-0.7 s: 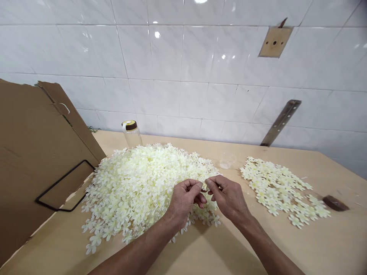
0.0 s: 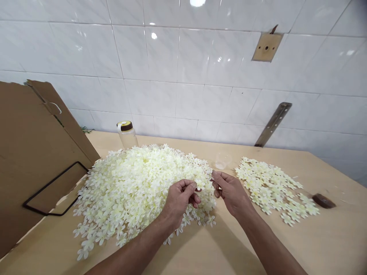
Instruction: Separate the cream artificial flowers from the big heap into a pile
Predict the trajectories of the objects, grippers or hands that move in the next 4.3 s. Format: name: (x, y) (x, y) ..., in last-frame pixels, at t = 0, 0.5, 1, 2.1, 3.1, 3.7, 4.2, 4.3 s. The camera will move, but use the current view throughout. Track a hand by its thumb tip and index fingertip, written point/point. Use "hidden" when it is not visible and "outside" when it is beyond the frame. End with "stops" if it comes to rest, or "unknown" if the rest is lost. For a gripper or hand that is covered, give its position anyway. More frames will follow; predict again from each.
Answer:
cream artificial flower: (205, 183) (197, 185) (200, 186) (201, 183) (198, 186) (199, 185) stops
right hand: (212, 171)/(211, 181) (199, 185)/(198, 184) (204, 181)/(202, 188) (208, 175)/(208, 184) (201, 185)/(199, 187) (203, 181)/(204, 189) stops

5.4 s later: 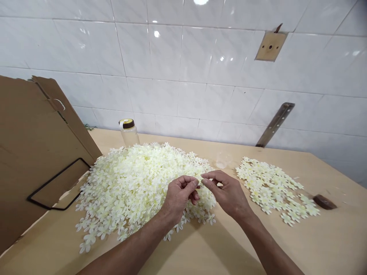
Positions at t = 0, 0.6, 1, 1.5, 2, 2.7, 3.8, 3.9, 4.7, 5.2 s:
cream artificial flower: (200, 180) (200, 183) (201, 180) (198, 187) (201, 184) (204, 184) (202, 190) stops
left hand: (200, 181)/(198, 184) (199, 180)/(198, 184) (197, 181)/(196, 180) (198, 185)/(198, 185) (201, 181)/(200, 183) (200, 182)/(198, 185) (203, 184)/(201, 187) (203, 184)/(201, 187) (205, 188)/(203, 185) (204, 187)/(201, 186)
right hand: (205, 179)/(202, 178) (205, 179)/(204, 186) (209, 173)/(208, 184) (203, 181)/(199, 182) (205, 174)/(202, 181) (209, 175)/(210, 186) (206, 180)/(206, 190) (204, 182)/(205, 188) (209, 176)/(215, 190) (206, 175)/(215, 192)

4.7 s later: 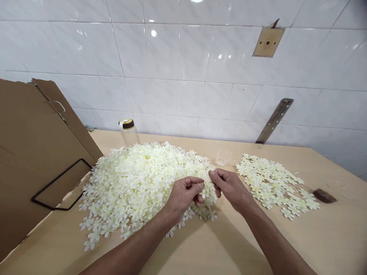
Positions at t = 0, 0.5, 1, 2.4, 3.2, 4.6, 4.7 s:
cream artificial flower: (207, 186) (205, 185) (205, 188) (206, 179) (202, 179) (196, 178) (198, 179)
left hand: (206, 184)/(204, 182) (205, 184)/(202, 183) (206, 185)/(199, 185) (198, 179)/(197, 182) (201, 181)/(198, 184) (193, 174)/(192, 175) (195, 176)/(194, 176)
right hand: (209, 173)/(216, 187) (207, 172)/(215, 188) (204, 174)/(209, 189) (216, 168)/(218, 178) unknown

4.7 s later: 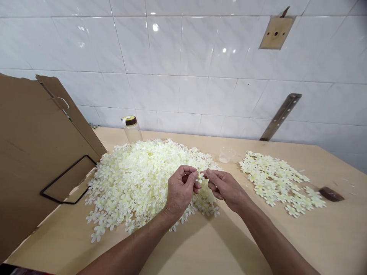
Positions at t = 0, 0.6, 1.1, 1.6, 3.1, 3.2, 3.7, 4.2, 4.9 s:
cream artificial flower: (201, 176) (201, 176) (202, 177) (205, 182) (203, 179) (203, 179) (203, 178) (200, 174) (201, 180)
left hand: (198, 172)/(197, 172) (197, 172)/(197, 174) (197, 171)/(197, 174) (205, 173)/(205, 182) (203, 173)/(202, 179) (204, 174)/(204, 180) (194, 166)/(192, 173) (198, 170)/(198, 175) (202, 174)/(202, 178)
right hand: (206, 171)/(203, 181) (203, 176)/(206, 182) (206, 172)/(212, 186) (205, 174)/(214, 190) (203, 175)/(207, 184) (202, 176)/(209, 186) (207, 171)/(212, 187) (205, 172)/(198, 177) (203, 175)/(208, 188)

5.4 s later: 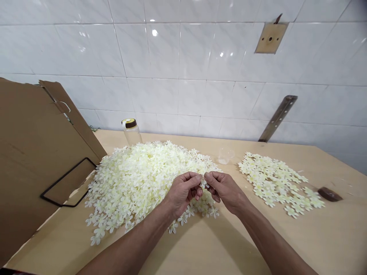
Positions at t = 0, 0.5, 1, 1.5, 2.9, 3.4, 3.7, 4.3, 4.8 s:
cream artificial flower: (203, 182) (202, 179) (201, 180) (201, 177) (311, 196) (309, 204) (306, 203) (300, 192) (264, 208)
left hand: (203, 176)/(201, 181) (195, 168)/(192, 177) (202, 175)/(201, 179) (195, 171)/(196, 177) (230, 227)/(231, 235) unknown
right hand: (205, 175)/(209, 188) (206, 175)/(207, 186) (202, 176)/(201, 184) (206, 172)/(208, 186) (310, 197)/(309, 195) (306, 205)/(303, 201) (313, 206)/(307, 207) (309, 191)/(298, 190) (269, 207)/(259, 208)

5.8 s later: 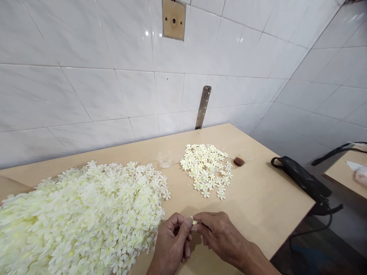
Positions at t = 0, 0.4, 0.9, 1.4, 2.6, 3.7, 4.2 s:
cream artificial flower: (194, 222) (194, 218) (185, 213) (186, 183) hidden (173, 184) (174, 191)
left hand: (192, 219)/(189, 235) (189, 216)/(190, 229) (184, 213)/(190, 226) (190, 220)/(193, 232) (197, 227)/(199, 240) (197, 227)/(197, 242) (198, 233)/(198, 242)
right hand: (195, 225)/(197, 235) (196, 223)/(189, 218) (189, 214)/(190, 225) (187, 183)/(184, 179) (170, 181)/(174, 192) (174, 179)/(170, 179) (174, 189)/(172, 189)

